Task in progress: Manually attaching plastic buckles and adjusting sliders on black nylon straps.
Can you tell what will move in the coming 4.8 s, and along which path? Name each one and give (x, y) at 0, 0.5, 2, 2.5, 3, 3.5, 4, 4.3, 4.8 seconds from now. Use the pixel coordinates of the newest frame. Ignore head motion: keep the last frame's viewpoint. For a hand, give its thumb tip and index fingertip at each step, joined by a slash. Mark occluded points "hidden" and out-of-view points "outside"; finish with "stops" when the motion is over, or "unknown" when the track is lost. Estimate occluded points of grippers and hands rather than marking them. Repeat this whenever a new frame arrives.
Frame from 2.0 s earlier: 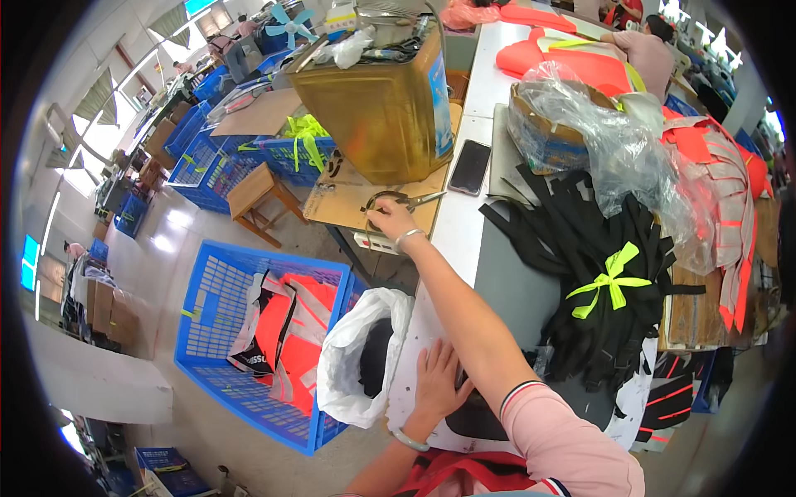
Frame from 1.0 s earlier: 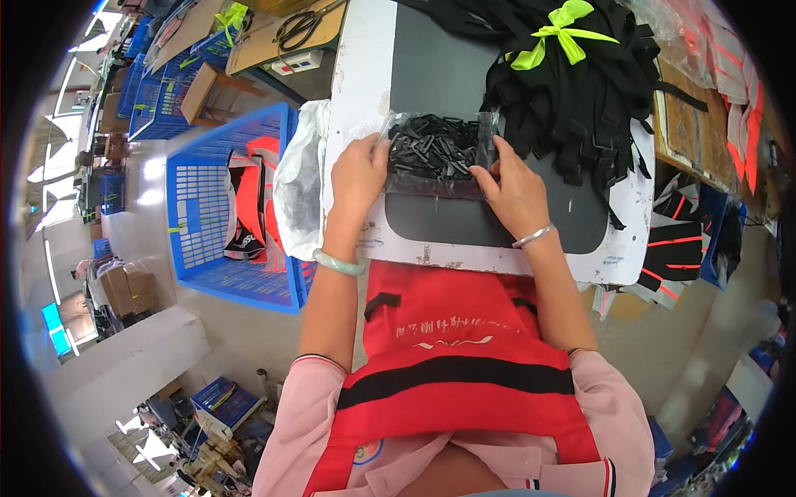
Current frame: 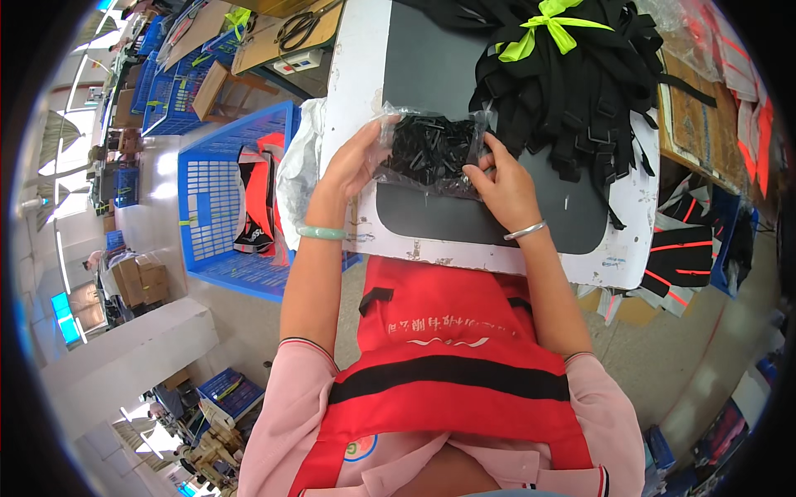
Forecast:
clear bag of black buckles: (430, 150) (433, 155) (412, 97) stops
black nylon strap with slider: hidden hidden hidden hidden hidden (507, 162) (514, 187) (516, 186) (485, 184)
left hand: (377, 122)/(396, 120) (374, 125)/(402, 121) (416, 146)/(396, 114) (460, 40)/(463, 22) (515, 158)/(504, 121) (500, 189)/(502, 169) (499, 211)/(494, 198) (490, 198)/(490, 190) (302, 168)/(313, 170)
right hand: (470, 168)/(486, 141) (482, 154)/(480, 144) (521, 155)/(526, 128) (509, 174)/(508, 159) (519, 175)/(518, 162) (508, 178)/(510, 171) (529, 170)/(523, 166) (581, 168)/(569, 165) (678, 180)/(665, 183)

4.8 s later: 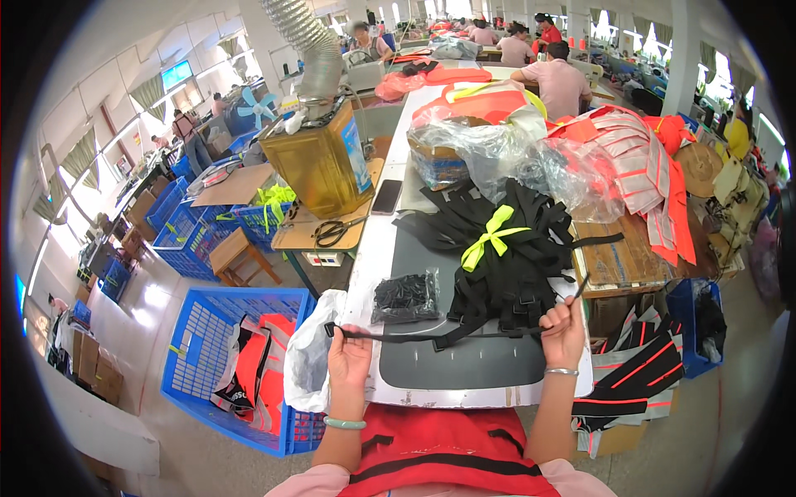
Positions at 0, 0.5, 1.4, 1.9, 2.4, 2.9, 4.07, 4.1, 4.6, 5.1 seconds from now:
black nylon strap with slider: (458, 337) (438, 402) (427, 383) (423, 382) (421, 377) (424, 403) (432, 417) (432, 416) (430, 415) (435, 420)
left hand: (334, 326)/(342, 329) (407, 340)/(418, 342) (406, 309)/(401, 298) (407, 305)/(402, 296) (402, 302)/(397, 293) (401, 333)/(400, 336) (430, 362)/(428, 360) (429, 362)/(428, 360) (416, 356)/(415, 358) (428, 361)/(425, 363)
right hand: (582, 298)/(571, 303) (444, 359)/(446, 365) (449, 341)/(453, 340) (450, 338)/(453, 337) (451, 334)/(453, 335) (451, 335)/(452, 336) (435, 354)/(437, 352) (433, 354)/(435, 353) (432, 363)/(437, 364) (434, 369)/(442, 371)

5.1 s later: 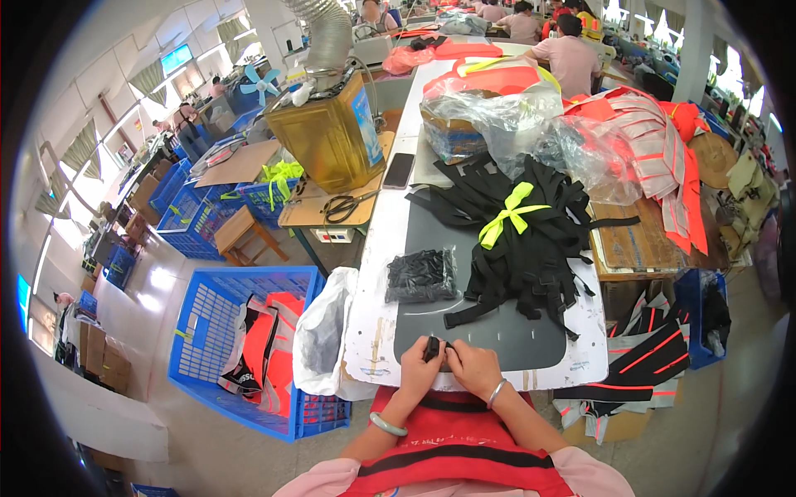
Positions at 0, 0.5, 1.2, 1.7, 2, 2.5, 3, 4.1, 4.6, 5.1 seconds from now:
black nylon strap with slider: (450, 405) (446, 407) (448, 406) (450, 405) (447, 405) (452, 408) (453, 401) (438, 362) (456, 349) (464, 352)
left hand: (443, 344)/(440, 346) (443, 354)/(445, 347) (449, 365)/(451, 358) (448, 364)/(450, 357) (445, 363)/(447, 357) (449, 367)/(451, 360) (455, 360)/(454, 357) (413, 331)/(439, 335) (441, 330)/(451, 318) (459, 337)/(463, 321)
right hand: (449, 352)/(457, 354) (455, 355)/(461, 358) (459, 367)/(460, 366) (456, 367)/(459, 367) (455, 365)/(457, 365) (457, 365)/(461, 366) (461, 354)/(463, 354) (437, 352)/(436, 357) (456, 329)/(452, 335) (467, 332)/(463, 329)

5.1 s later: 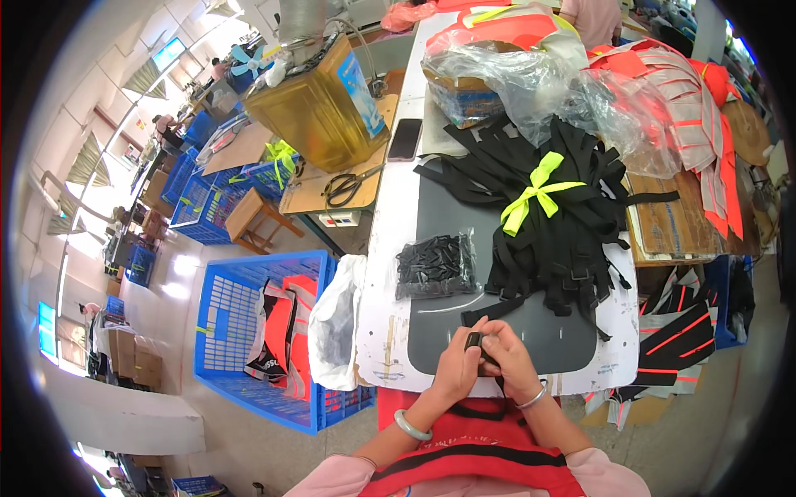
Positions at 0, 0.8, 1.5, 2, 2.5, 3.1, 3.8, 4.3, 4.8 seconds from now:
black nylon strap with slider: (483, 360) (492, 354) (482, 312) (480, 328) (478, 326) (469, 339) (475, 362) (455, 364) (310, 399)
left hand: (476, 345)/(482, 322) (465, 377)/(461, 361) (422, 303)/(435, 298) (452, 340)/(457, 327) (448, 331)/(456, 317) (471, 351)/(472, 324) (483, 358)/(471, 345) (409, 353)/(414, 354) (190, 385)/(201, 384)
right hand: (486, 337)/(483, 332) (567, 320)/(556, 319) (587, 294)/(571, 307) (514, 317)/(502, 330) (500, 314)/(494, 327) (490, 324)/(498, 333) (484, 339)/(484, 342) (472, 378)/(486, 353) (456, 412)/(446, 408)

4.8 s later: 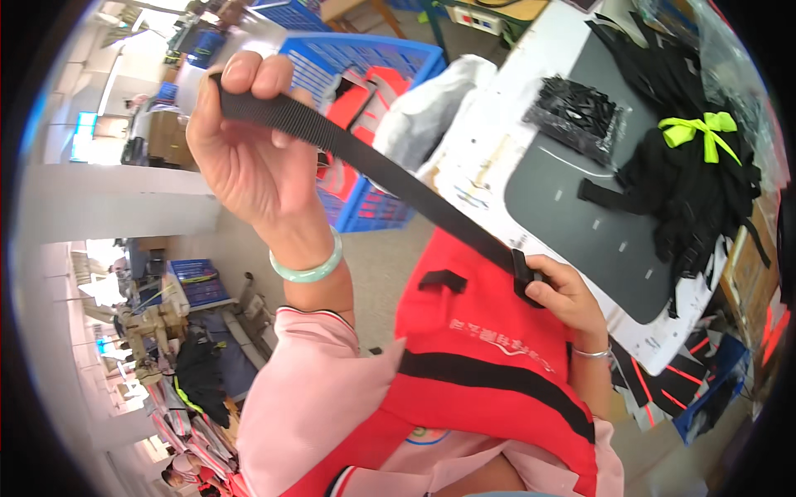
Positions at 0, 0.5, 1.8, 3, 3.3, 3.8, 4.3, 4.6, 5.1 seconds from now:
black nylon strap with slider: (386, 171) (311, 57) hidden hidden hidden hidden hidden hidden hidden
black nylon strap with slider: (612, 199) (612, 199) (608, 225) (560, 222) (547, 258) (543, 283) (535, 293) (532, 294) (540, 285)
small black plastic buckle: hidden hidden hidden hidden hidden (589, 191) (583, 203) (585, 208) hidden
left hand: (192, 96)/(212, 87) (196, 43)/(221, 31) (560, 243)/(559, 237) (579, 110)/(572, 105) (593, 162)/(588, 162) (583, 189)/(587, 185) (575, 206)/(582, 194) (581, 209)/(584, 198) (574, 188)/(569, 188)
right hand: (530, 283)/(519, 272) (543, 230)/(531, 230) (587, 223)/(563, 223) (623, 226)/(621, 235) (608, 194)/(616, 198) (600, 207)/(600, 213) (597, 218)/(591, 218) (597, 217)/(593, 217) (594, 225)/(598, 224)

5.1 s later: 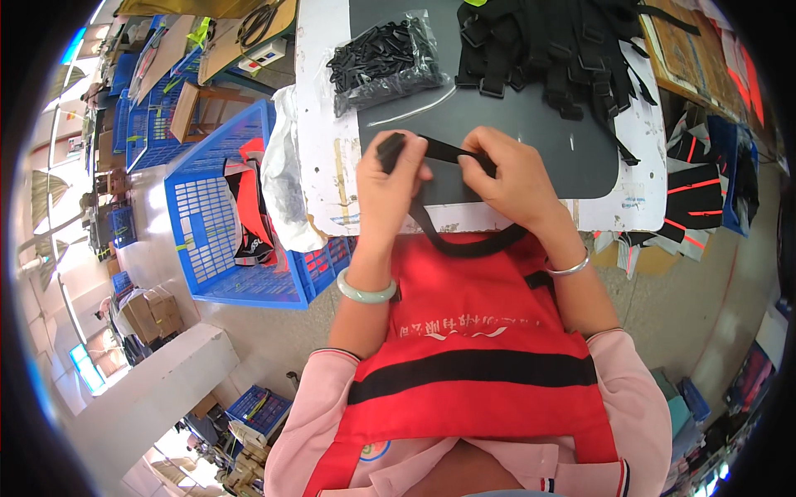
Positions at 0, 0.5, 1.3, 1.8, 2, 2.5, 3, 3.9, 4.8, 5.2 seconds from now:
black nylon strap with slider: (465, 248) (465, 255) (471, 249) (467, 246) (459, 249) (504, 147) (485, 166) (460, 189) (209, 192) hidden
left hand: (420, 141)/(418, 143) (386, 156)/(436, 144) (430, 148)/(446, 130) (486, 198)/(471, 136) (458, 177)/(433, 147) (426, 185)/(417, 156) (450, 187)/(449, 164) (475, 200)/(457, 177) (157, 226)/(162, 209) (241, 183)/(247, 173)
right hand: (467, 158)/(475, 151) (464, 173)/(462, 183) (470, 154)/(465, 173) (495, 131)/(476, 133) (467, 157)/(447, 144) (702, 109)/(696, 96) (510, 141)/(506, 157) (478, 186)/(482, 174) (519, 146)/(515, 129) (614, 134)/(630, 114)

